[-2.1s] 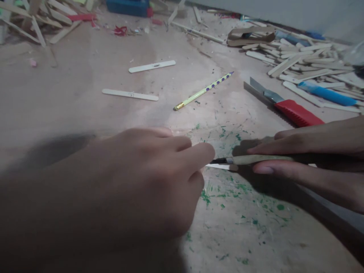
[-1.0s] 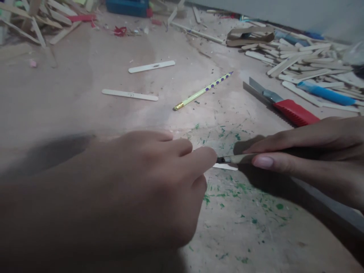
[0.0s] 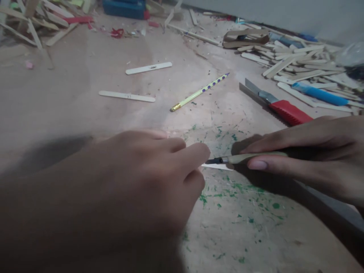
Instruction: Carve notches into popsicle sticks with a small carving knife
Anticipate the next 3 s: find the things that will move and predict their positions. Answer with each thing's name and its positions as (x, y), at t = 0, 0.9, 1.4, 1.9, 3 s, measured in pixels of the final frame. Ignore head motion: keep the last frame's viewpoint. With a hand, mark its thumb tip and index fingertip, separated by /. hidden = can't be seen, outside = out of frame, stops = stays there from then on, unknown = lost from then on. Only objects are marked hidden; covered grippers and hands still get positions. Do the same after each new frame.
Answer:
left hand: (178, 179)/(175, 184) (177, 185)/(167, 196) (178, 181)/(167, 188) (175, 180)/(172, 187) (171, 179)/(173, 186)
right hand: (242, 159)/(236, 167) (235, 157)/(233, 168) (236, 157)/(238, 169) (234, 157)/(235, 168) (238, 160)/(230, 160)

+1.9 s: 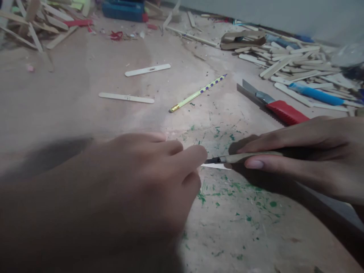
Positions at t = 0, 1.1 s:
right hand: (232, 157)/(232, 168) (235, 160)/(228, 160)

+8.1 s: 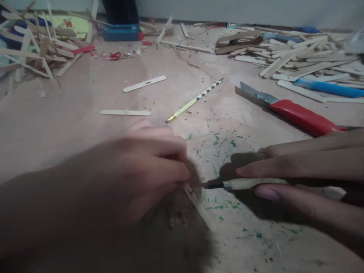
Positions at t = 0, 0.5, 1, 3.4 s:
wooden popsicle stick: (193, 199) (202, 189) (204, 184) (203, 184)
left hand: (183, 166)/(183, 188) (184, 169)/(182, 192) (186, 161)/(185, 189) (165, 171)/(173, 198)

